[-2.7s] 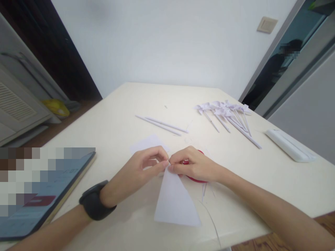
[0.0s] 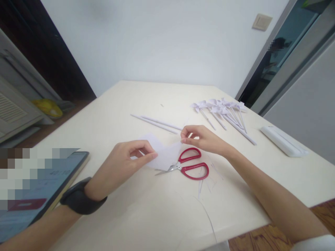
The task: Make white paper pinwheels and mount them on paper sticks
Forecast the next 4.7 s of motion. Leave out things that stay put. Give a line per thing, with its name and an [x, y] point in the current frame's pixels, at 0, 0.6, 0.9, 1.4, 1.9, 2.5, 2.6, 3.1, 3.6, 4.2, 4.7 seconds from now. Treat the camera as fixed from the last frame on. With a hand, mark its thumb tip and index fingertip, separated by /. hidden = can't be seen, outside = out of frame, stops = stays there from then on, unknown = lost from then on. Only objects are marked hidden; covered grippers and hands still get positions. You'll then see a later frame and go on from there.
white square paper sheet: [165, 156] [166, 160] [166, 161] [170, 158] [174, 148] [181, 129] [168, 139] [159, 147] [166, 169] [161, 158] [163, 154]
left hand: [157, 153]/[152, 160] [158, 156]/[158, 163] [160, 159]/[160, 165] [157, 156]/[155, 165] [154, 154]/[151, 163] [156, 147]/[158, 148] [161, 153]/[164, 144] [160, 156]/[160, 158] [162, 154]/[166, 151] [164, 157]/[170, 154] [165, 159]/[171, 163]
right hand: [184, 140]/[185, 143] [182, 143]/[181, 145] [175, 152]/[175, 152] [179, 145]/[179, 147] [186, 133]/[188, 134] [194, 120]/[195, 123] [185, 128]/[186, 130] [175, 148]/[172, 150] [182, 142]/[170, 142] [175, 138]/[178, 143] [168, 151]/[166, 151]

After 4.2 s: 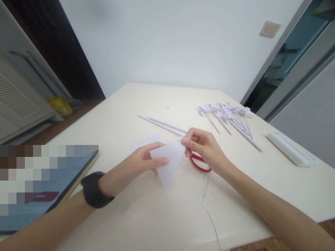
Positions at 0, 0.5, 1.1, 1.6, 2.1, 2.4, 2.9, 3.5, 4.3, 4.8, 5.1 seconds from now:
white square paper sheet: [169, 160] [170, 155] [175, 153] [173, 151] [175, 148] [171, 147] [174, 152] [171, 157] [163, 151] [171, 158] [170, 157]
left hand: [171, 159]/[176, 156] [172, 161]/[177, 165] [167, 153]/[174, 158] [166, 153]/[174, 155] [172, 162]/[181, 149] [171, 164]/[175, 158] [169, 163]/[174, 158] [174, 160]/[180, 166] [171, 157]/[172, 160] [175, 163]/[180, 161] [176, 166]/[179, 163]
right hand: [183, 141]/[185, 145] [175, 153]/[173, 153] [177, 153]/[174, 154] [176, 153]/[173, 152] [181, 147]/[179, 148] [182, 146]/[179, 143] [179, 148]/[177, 145] [179, 152]/[176, 150] [185, 156]/[162, 145] [174, 164]/[171, 156] [175, 163]/[173, 156]

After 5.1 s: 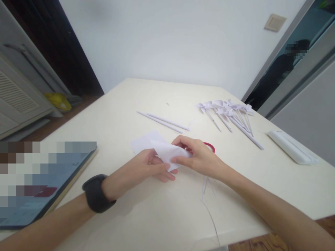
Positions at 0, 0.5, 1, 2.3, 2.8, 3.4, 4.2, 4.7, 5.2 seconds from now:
white square paper sheet: [170, 154] [171, 154] [171, 153] [181, 169] [184, 174] [161, 162] [165, 163] [164, 160] [166, 157]
left hand: [176, 163]/[178, 159] [176, 170]/[179, 164] [175, 166]/[176, 166] [169, 179]/[174, 183] [170, 183]/[176, 191] [160, 157]/[164, 151] [165, 147]/[166, 147] [162, 151]/[163, 149] [162, 144]/[161, 150]
right hand: [174, 159]/[173, 153] [174, 159]/[174, 152] [175, 158]/[174, 152] [175, 151]/[179, 157] [180, 147]/[185, 156] [178, 146]/[173, 159] [178, 155]/[182, 154] [177, 153]/[180, 154] [182, 145]/[188, 148]

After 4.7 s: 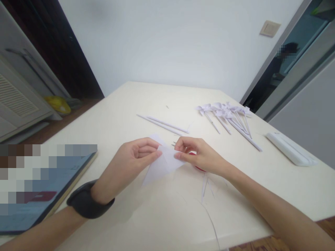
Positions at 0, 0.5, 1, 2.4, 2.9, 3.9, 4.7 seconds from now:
white square paper sheet: [163, 163] [166, 160] [166, 153] [164, 156] [162, 150] [174, 152] [163, 150]
left hand: [162, 154]/[162, 152] [161, 147]/[160, 153] [162, 149]/[161, 149] [172, 168]/[170, 175] [171, 164]/[169, 169] [174, 162]/[181, 154] [169, 162]/[172, 158]
right hand: [177, 156]/[179, 157] [181, 148]/[187, 151] [173, 160]/[173, 159] [174, 166]/[178, 170] [189, 150]/[187, 151] [182, 153]/[182, 153] [173, 179]/[169, 155]

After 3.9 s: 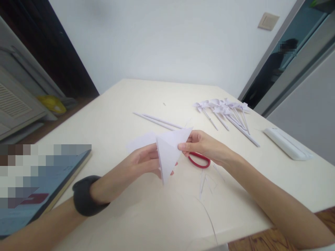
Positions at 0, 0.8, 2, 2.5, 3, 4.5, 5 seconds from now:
white square paper sheet: [170, 149] [159, 148] [163, 151] [150, 141] [135, 129] [134, 126] [139, 128]
red-handled scissors: [196, 158] [196, 158] [196, 158] [193, 152] [191, 146] [182, 163] [182, 162]
left hand: [170, 159]/[178, 152] [166, 160]/[168, 156] [160, 156]/[166, 142] [151, 145]/[152, 140] [138, 131]/[136, 122] [138, 133]/[137, 119] [141, 132]/[138, 123]
right hand: [179, 151]/[179, 150] [170, 178]/[166, 152] [176, 138]/[178, 152] [194, 154]/[197, 149] [193, 146]/[190, 142] [172, 164]/[172, 174] [173, 167]/[179, 177]

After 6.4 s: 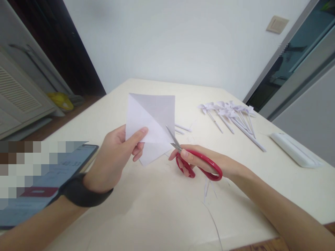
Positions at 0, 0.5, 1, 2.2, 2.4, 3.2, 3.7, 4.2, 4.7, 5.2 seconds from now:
white square paper sheet: [151, 119] [152, 120] [151, 119] [153, 122] [154, 122] [154, 123] [155, 123] [154, 124] [153, 123] [157, 126]
right hand: [181, 153]/[175, 166] [182, 152]/[174, 164] [182, 152]/[173, 163] [182, 152]/[178, 169] [182, 152]/[179, 170] [180, 153]/[178, 170] [179, 157]/[177, 169] [179, 156]/[179, 169] [181, 152]/[184, 168] [181, 152]/[187, 168]

